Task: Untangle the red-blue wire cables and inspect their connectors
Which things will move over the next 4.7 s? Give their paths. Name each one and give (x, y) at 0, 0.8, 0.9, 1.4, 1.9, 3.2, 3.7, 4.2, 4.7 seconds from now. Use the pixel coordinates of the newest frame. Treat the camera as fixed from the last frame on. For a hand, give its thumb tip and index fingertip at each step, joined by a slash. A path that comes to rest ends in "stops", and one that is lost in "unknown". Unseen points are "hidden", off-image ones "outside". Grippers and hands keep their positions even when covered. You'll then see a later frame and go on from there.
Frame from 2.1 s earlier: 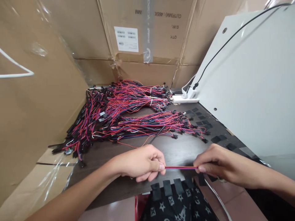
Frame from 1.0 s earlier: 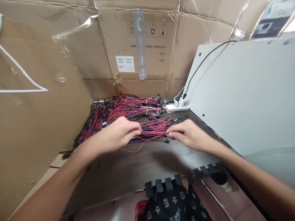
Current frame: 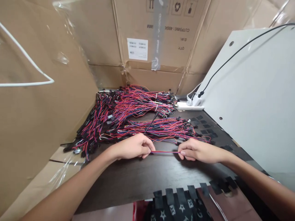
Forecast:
red-blue wire cable: (164, 152) (155, 149) (155, 149) (158, 150) (158, 149) (159, 148) (155, 149) (154, 150) (152, 151)
black tape strip: (158, 199) (158, 199) (158, 199) (158, 199) (158, 199) hidden (158, 147) stops
left hand: (150, 153)/(154, 157) (153, 151)/(153, 157) (154, 151)/(154, 156) (156, 150)/(156, 154) (156, 150)/(156, 153) (153, 148)/(153, 152) (152, 150)/(154, 153) (150, 150)/(151, 155) (144, 155)/(151, 158)
right hand: (180, 154)/(183, 162) (157, 150)/(156, 154) (158, 150)/(157, 155) (160, 148)/(161, 154) (161, 147)/(162, 154) (161, 215)/outside (161, 150)/(161, 148) (159, 149)/(158, 147) (160, 149)/(158, 147)

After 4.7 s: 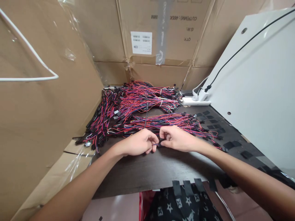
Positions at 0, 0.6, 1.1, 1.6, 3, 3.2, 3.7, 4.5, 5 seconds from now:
red-blue wire cable: (158, 144) (157, 144) (158, 145) (155, 146) (154, 146) (155, 144) (160, 141) (163, 139) (162, 137)
left hand: (150, 148)/(157, 151) (149, 149)/(155, 151) (147, 150)/(158, 148) (147, 150)/(158, 142) (148, 150)/(161, 140) (151, 147)/(161, 135) (157, 143)/(156, 136) (160, 139)/(162, 142) (159, 137)/(160, 146)
right hand: (165, 143)/(163, 141) (163, 143)/(160, 140) (162, 142)/(163, 142) (161, 145)/(158, 144) (160, 145)/(158, 141) (161, 143)/(156, 131) (163, 141)/(166, 142) stops

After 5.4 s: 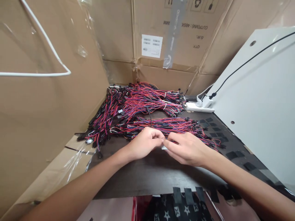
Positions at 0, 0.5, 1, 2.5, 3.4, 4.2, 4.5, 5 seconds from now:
red-blue wire cable: (165, 140) (164, 138) (168, 140) (165, 147) (167, 139) (168, 137) (175, 137) (177, 137)
left hand: (163, 143)/(162, 147) (160, 141)/(163, 147) (164, 144)/(166, 145) (160, 149)/(163, 154) (163, 142)/(164, 147) (158, 136)/(161, 139) (156, 133)/(157, 138) (157, 130)/(156, 134)
right hand: (169, 146)/(165, 145) (168, 140)/(168, 146) (164, 139)/(168, 142) (168, 148)/(167, 151) (168, 139)/(166, 140) (179, 141)/(176, 143) (199, 140)/(194, 144) (204, 143)/(202, 148)

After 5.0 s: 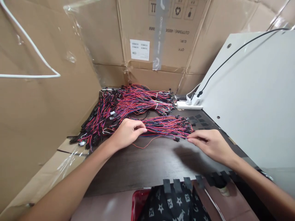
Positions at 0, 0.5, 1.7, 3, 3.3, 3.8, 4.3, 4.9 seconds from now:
red-blue wire cable: (165, 134) (168, 130) (164, 136) (167, 135) (166, 137) (163, 145) (166, 141) (168, 145)
left hand: (147, 129)/(147, 133) (146, 129)/(149, 132) (134, 129)/(139, 132) (144, 128)/(144, 134) (141, 127)/(141, 132) (137, 127)/(138, 130) (143, 128)/(144, 124) (150, 138)/(153, 140)
right hand: (189, 137)/(188, 142) (199, 134)/(197, 137) (196, 148)/(193, 152) (201, 142)/(198, 146) (198, 154)/(194, 158) (199, 177)/(190, 180) (194, 157)/(188, 155) (196, 151)/(189, 152)

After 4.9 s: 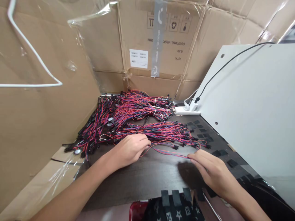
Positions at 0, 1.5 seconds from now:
red-blue wire cable: (167, 153) (158, 136)
left hand: (148, 145)/(151, 148) (126, 122)/(126, 123)
right hand: (195, 159)/(188, 161) (193, 151)/(188, 154)

